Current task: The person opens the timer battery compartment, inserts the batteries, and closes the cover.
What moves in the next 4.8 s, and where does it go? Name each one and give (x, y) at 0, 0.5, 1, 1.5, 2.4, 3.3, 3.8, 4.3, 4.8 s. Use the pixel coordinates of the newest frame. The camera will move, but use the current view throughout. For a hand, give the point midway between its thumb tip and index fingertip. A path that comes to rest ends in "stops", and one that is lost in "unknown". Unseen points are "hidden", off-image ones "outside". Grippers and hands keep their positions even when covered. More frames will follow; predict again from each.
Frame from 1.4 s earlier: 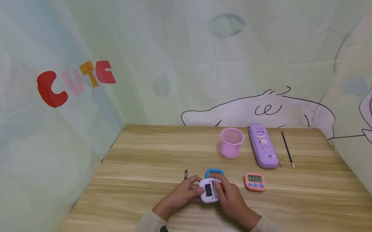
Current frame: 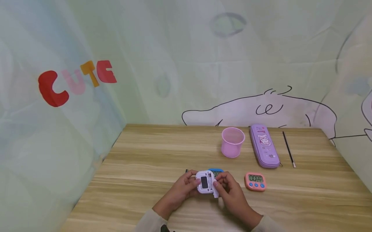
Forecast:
white digital timer: (205, 182) (199, 174) (198, 172) (198, 172) (191, 168) (176, 159) stops
white battery cover: (214, 189) (209, 194) (205, 206) stops
left hand: (195, 178) (189, 170) (187, 168) (186, 168) (180, 164) (166, 156) stops
right hand: (207, 180) (204, 186) (197, 197) (197, 198) (197, 198) (190, 183) (180, 173) stops

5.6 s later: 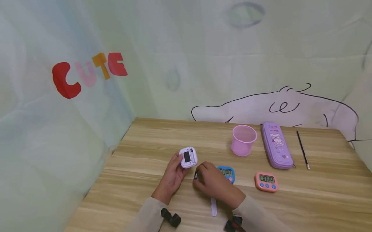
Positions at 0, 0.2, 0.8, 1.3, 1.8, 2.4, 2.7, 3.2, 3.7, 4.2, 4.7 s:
white digital timer: (188, 157) (189, 158) (200, 169) (202, 172) (203, 173) (203, 174) (203, 175) (203, 176) stops
small black battery: (196, 175) (198, 176) (211, 176) (210, 173) (209, 174) (209, 174) (209, 175) (209, 176) stops
left hand: (177, 153) (179, 154) (189, 164) (192, 166) (194, 168) (195, 168) (195, 168) (195, 169) stops
right hand: (188, 174) (190, 176) (203, 175) (203, 172) (202, 173) (202, 172) (201, 172) (201, 173) stops

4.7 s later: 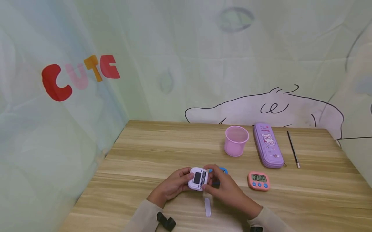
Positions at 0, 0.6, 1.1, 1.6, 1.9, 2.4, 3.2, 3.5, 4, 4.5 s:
white digital timer: (198, 179) (199, 181) (197, 177) (195, 171) stops
small black battery: (203, 179) (205, 181) (203, 178) (200, 171) stops
left hand: (189, 173) (189, 176) (188, 172) (186, 166) stops
right hand: (196, 176) (196, 178) (196, 175) (197, 190) (200, 201) (200, 203) (201, 202) (202, 203) stops

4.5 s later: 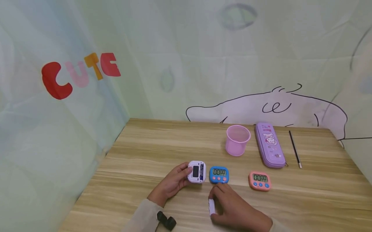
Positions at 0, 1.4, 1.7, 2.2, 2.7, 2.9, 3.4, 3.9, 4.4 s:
white battery cover: (212, 206) (210, 179) (206, 175) stops
right hand: (203, 205) (204, 174) (201, 171) stops

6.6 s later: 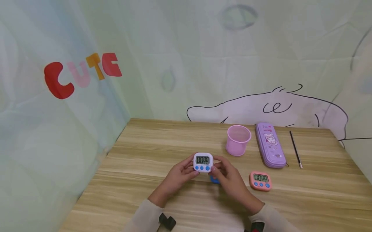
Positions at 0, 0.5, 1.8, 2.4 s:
white digital timer: (203, 162) (204, 164) (192, 167) hidden
left hand: (191, 161) (193, 163) (183, 167) unknown
right hand: (204, 161) (202, 164) (191, 167) unknown

